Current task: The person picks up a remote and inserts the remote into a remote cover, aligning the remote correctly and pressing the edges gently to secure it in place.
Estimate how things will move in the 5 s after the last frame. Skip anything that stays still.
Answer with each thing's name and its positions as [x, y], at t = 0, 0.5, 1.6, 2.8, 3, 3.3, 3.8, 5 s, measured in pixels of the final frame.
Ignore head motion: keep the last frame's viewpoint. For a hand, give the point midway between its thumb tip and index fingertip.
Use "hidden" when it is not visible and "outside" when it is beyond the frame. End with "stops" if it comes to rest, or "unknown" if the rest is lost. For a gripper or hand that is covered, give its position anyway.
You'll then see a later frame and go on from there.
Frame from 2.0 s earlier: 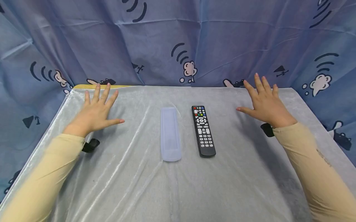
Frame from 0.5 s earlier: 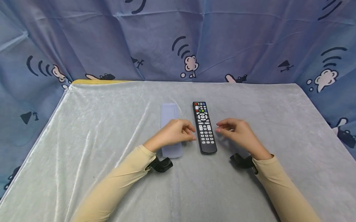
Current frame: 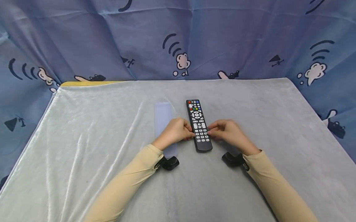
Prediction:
black remote control: [199, 125] [198, 125] [199, 123] [201, 120] [201, 120] [201, 120] [203, 117] [199, 118]
left hand: [200, 135] [199, 134] [199, 135] [207, 131] [207, 131] [207, 132] [208, 129] [205, 130]

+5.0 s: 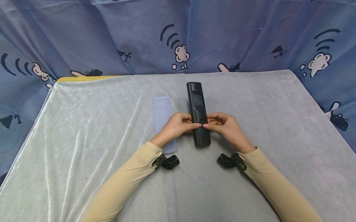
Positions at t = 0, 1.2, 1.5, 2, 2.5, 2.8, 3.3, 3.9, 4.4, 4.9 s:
left hand: [205, 125] [199, 123] [198, 124] [197, 121] [173, 124] [162, 128] [163, 132] [166, 132] [171, 128] [173, 127]
right hand: [210, 121] [209, 124] [210, 124] [210, 123] [193, 124] [184, 127] [179, 131] [181, 127] [177, 128] [174, 131]

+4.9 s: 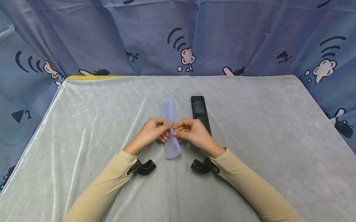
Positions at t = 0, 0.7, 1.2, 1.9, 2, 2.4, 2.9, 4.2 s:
translucent silicone remote cover: [171, 126] [173, 124] [174, 124] [174, 121] [173, 122] [173, 122] [173, 122] [168, 115]
left hand: [177, 128] [174, 125] [177, 125] [178, 120] [177, 120] [177, 119] [177, 119] [172, 113]
right hand: [178, 131] [186, 127] [188, 124] [191, 121] [195, 120] [213, 123] [209, 125] [206, 125]

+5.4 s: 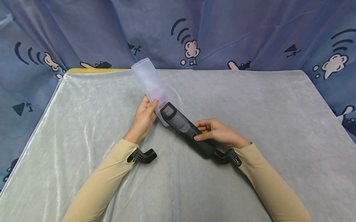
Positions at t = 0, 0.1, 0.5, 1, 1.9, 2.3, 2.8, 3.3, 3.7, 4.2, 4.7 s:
black remote control: [187, 129] [187, 130] [186, 132] [182, 125] [181, 122] [180, 123] stops
translucent silicone remote cover: [154, 91] [154, 91] [163, 92] [150, 85] [149, 87] [152, 88] [156, 87] [158, 87] [152, 90] [153, 90] [154, 91]
left hand: [164, 97] [165, 96] [166, 95] [158, 92] [166, 93] [168, 96] [171, 97] [174, 97] [166, 96] stops
right hand: [198, 136] [198, 137] [196, 137] [193, 129] [191, 126] stops

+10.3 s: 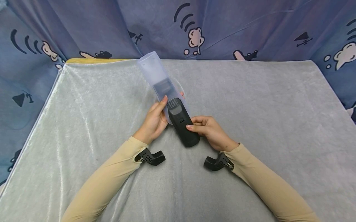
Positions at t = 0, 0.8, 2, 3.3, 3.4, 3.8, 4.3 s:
black remote control: [176, 113] [176, 113] [171, 107] stops

